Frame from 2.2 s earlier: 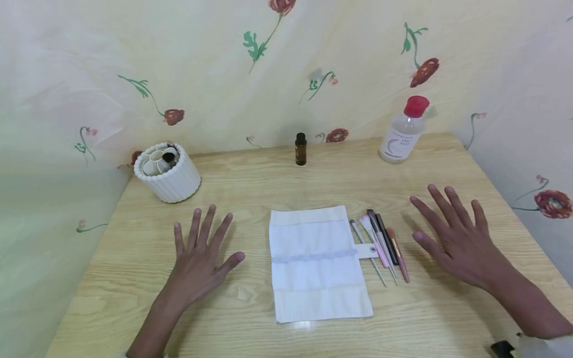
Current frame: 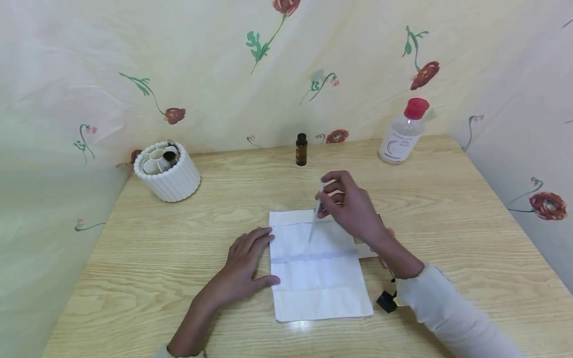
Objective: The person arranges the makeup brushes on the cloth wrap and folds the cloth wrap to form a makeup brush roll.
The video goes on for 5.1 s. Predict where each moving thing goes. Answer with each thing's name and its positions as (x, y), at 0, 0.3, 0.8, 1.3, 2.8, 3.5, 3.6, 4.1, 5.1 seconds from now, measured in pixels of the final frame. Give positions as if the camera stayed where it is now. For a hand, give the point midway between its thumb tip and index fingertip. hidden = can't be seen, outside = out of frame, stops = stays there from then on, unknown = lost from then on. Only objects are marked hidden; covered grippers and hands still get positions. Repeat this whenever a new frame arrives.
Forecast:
thin white brush with gray tip: (316, 213) (292, 223) (284, 258) (282, 268) stops
pink brush with pink-white bristles: (378, 243) (378, 243) (378, 243) (378, 243) (347, 205) (296, 238) (296, 245) (300, 276) (300, 266)
right hand: (330, 188) (304, 199) (292, 236) (300, 238) (353, 193) (304, 222) (303, 229) (305, 249) (304, 248)

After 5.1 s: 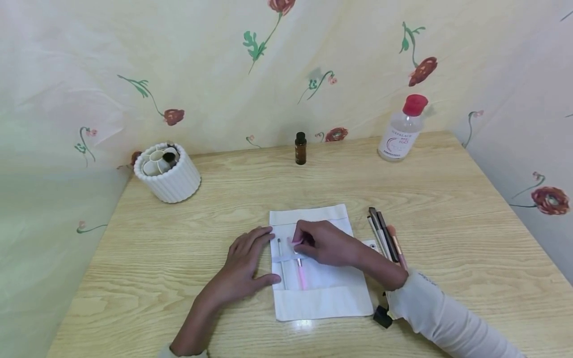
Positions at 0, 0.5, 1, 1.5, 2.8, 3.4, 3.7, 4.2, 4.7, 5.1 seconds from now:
rose-gold brush with orange bristles: (399, 251) (399, 251) (399, 251) (402, 253) (369, 208) (315, 225) (313, 244) (317, 270) stops
right hand: (305, 247) (311, 253) (363, 208) (401, 225) (379, 187) (325, 206) (318, 224) (321, 247) (351, 215) (391, 210)

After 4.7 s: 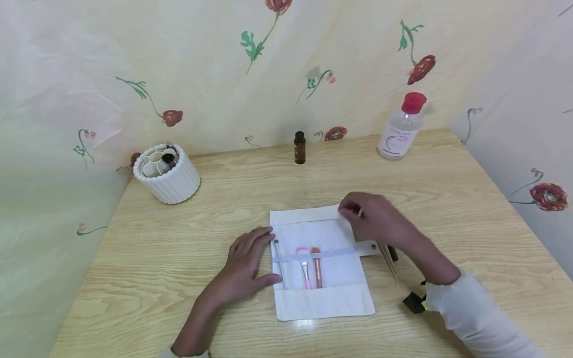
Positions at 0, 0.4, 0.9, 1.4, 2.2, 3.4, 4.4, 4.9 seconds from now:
black-handled brush: (393, 253) (393, 253) (390, 240) (387, 212) (323, 228) (333, 267) stops
silver brush with wide dark bristles: (388, 255) (388, 255) (388, 255) (388, 255) (388, 255) (388, 255) (373, 209) (337, 215)
right hand: (350, 215) (391, 209) (391, 214) (391, 188) (330, 204) (382, 206) (377, 180) (347, 189)

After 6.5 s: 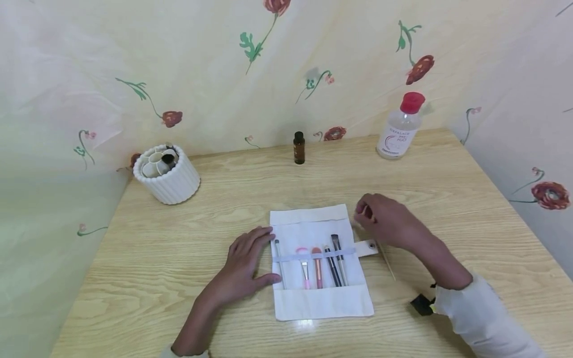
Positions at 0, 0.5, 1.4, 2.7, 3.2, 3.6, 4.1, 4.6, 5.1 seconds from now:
white cloth brush wrap: (319, 261) (319, 261) (319, 261) (319, 261) (319, 263) (321, 243) (304, 224) stops
thin white brush with gray tip: (281, 266) (281, 266) (281, 266) (281, 266) (281, 266) (296, 268) (314, 254) (312, 254) hidden
pink brush with pink-white bristles: (305, 268) (305, 268) (305, 268) (305, 268) (305, 268) (320, 255) (316, 231) stops
rose-gold brush with orange bristles: (319, 268) (319, 268) (319, 268) (319, 268) (319, 268) (327, 246) (315, 219) stops
black-handled brush: (332, 267) (332, 267) (332, 267) (332, 267) (332, 267) (336, 237) (312, 208) stops
silver brush with wide dark bristles: (341, 266) (341, 266) (341, 266) (341, 266) (341, 266) (340, 230) (308, 202) stops
slim white brush with small black tip: (386, 259) (381, 241) (365, 205) (349, 262) (350, 261) (343, 222) (305, 196) stops
right hand: (366, 218) (379, 224) (374, 178) (346, 235) (310, 325) (345, 287) (354, 249) (348, 251) (348, 256)

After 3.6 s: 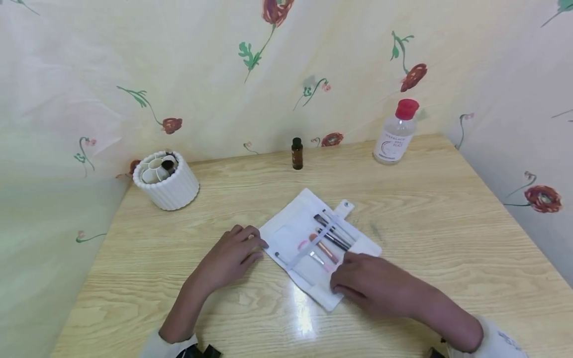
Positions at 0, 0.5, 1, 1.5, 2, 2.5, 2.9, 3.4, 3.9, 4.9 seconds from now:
white cloth brush wrap: (319, 247) (302, 228) (298, 227) (300, 228) (299, 228) (299, 228) (299, 227) (299, 224) stops
thin white brush with gray tip: (295, 271) (312, 257) (311, 258) hidden hidden hidden hidden hidden hidden hidden
pink brush with pink-white bristles: (318, 259) (315, 234) stops
rose-gold brush with orange bristles: (325, 250) (313, 223) stops
black-handled brush: (334, 241) (310, 212) stops
silver brush with wide dark bristles: (338, 234) (306, 206) stops
slim white brush with small black tip: (340, 226) (303, 200) stops
left hand: (274, 253) (285, 274) (297, 266) (298, 267) (298, 269) (298, 267) (300, 266) (298, 257) (301, 258) (301, 252)
right hand: (344, 290) (352, 252) (345, 254) (346, 259) (346, 255) (348, 254) (346, 249) (348, 246) (348, 251) (349, 243)

